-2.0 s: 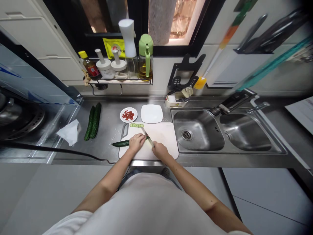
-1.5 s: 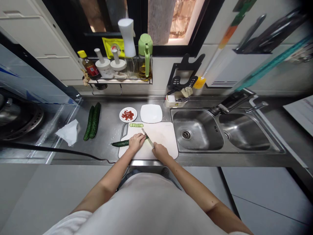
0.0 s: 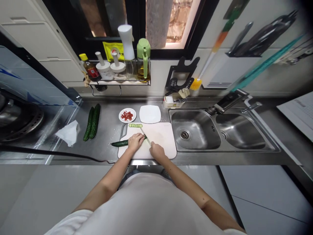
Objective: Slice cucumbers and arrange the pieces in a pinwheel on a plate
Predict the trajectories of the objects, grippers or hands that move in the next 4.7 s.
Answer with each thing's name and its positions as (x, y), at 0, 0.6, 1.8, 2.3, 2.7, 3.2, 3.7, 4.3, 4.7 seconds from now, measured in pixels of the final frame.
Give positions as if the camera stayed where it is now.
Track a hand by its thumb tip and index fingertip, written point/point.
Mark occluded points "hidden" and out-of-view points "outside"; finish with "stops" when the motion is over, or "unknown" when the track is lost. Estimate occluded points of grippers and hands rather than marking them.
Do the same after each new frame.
kitchen knife with black handle: (149, 142) (152, 145) (153, 149) (153, 147) (149, 143) (154, 148) (158, 145) stops
small cucumber slice: hidden hidden hidden hidden hidden hidden (146, 134) (145, 135) (128, 126)
left hand: (144, 137)/(144, 137) (144, 137)/(144, 136) (144, 137)/(144, 136) (144, 137)/(144, 136) (144, 137)/(144, 137) (144, 136)/(144, 134) (146, 133)/(146, 130) (148, 136)/(147, 135) (131, 126)/(131, 126)
right hand: (152, 147)/(152, 146) (156, 152)/(155, 151) (158, 156)/(157, 154) (157, 154)/(156, 153) (153, 149)/(152, 147) (159, 154)/(158, 153) (162, 152)/(163, 147) (163, 154)/(162, 146) (165, 154)/(165, 147)

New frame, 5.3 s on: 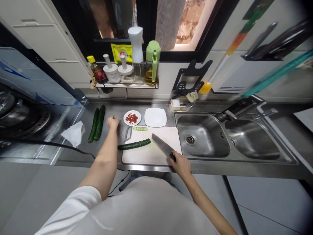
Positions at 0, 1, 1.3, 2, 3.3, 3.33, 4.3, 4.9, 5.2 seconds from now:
kitchen knife with black handle: (166, 148) (156, 148) (156, 147) (156, 149) (155, 149) (155, 149) stops
left hand: (118, 118)/(115, 116) (149, 143)/(149, 142) stops
right hand: (172, 158)/(172, 152) (161, 153)/(160, 153) (161, 153)/(160, 152) (161, 156)/(160, 155) (161, 156)/(160, 155) (161, 156)/(159, 155) (160, 157)/(159, 156) stops

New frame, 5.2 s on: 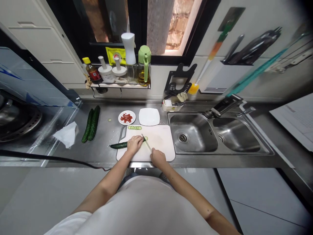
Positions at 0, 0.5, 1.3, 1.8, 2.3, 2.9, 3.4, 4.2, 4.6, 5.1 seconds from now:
kitchen knife with black handle: (149, 148) (152, 151) (151, 150) (157, 154) (162, 152) (162, 150) (162, 150) (161, 150) (156, 147) (150, 144)
round cucumber slice: (146, 138) (146, 138) (146, 138) (146, 138) (147, 136) (141, 126) stops
left hand: (143, 139)/(143, 139) (143, 139)/(144, 139) (143, 139)/(143, 139) (144, 139)/(144, 135) (146, 139)/(147, 138) (141, 127)/(142, 125) (141, 128)/(140, 124) (138, 131)/(139, 128) (142, 138)/(143, 138) (143, 139)/(143, 138)
right hand: (154, 154)/(153, 153) (156, 158)/(155, 157) (155, 155)/(154, 154) (163, 163)/(163, 163) (167, 160)/(166, 161) (166, 158)/(166, 160) (167, 159)/(167, 160) (165, 157)/(165, 159) (159, 153)/(160, 154) (154, 150)/(154, 150)

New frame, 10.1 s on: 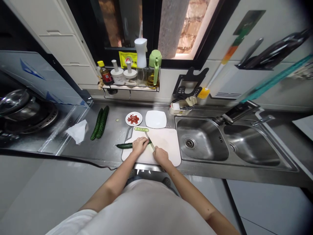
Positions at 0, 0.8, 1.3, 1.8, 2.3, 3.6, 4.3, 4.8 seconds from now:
kitchen knife with black handle: (152, 146) (153, 147) (153, 148) (155, 151) (155, 150) (155, 150) (159, 152) (159, 152)
dark green cucumber with a cut end: (132, 146) (132, 146) (132, 145) (134, 145) (131, 143) (117, 142) stops
left hand: (148, 141)/(149, 141) (148, 141)/(149, 141) (148, 141)/(148, 141) (145, 147)/(145, 140) (139, 143)/(140, 136) (127, 134)/(124, 129) (152, 145)/(150, 143) (152, 143)/(153, 141)
right hand: (156, 151)/(155, 150) (157, 154)/(156, 153) (157, 154)/(157, 154) (160, 159)/(159, 158) (160, 157)/(159, 158) (161, 157)/(160, 157) stops

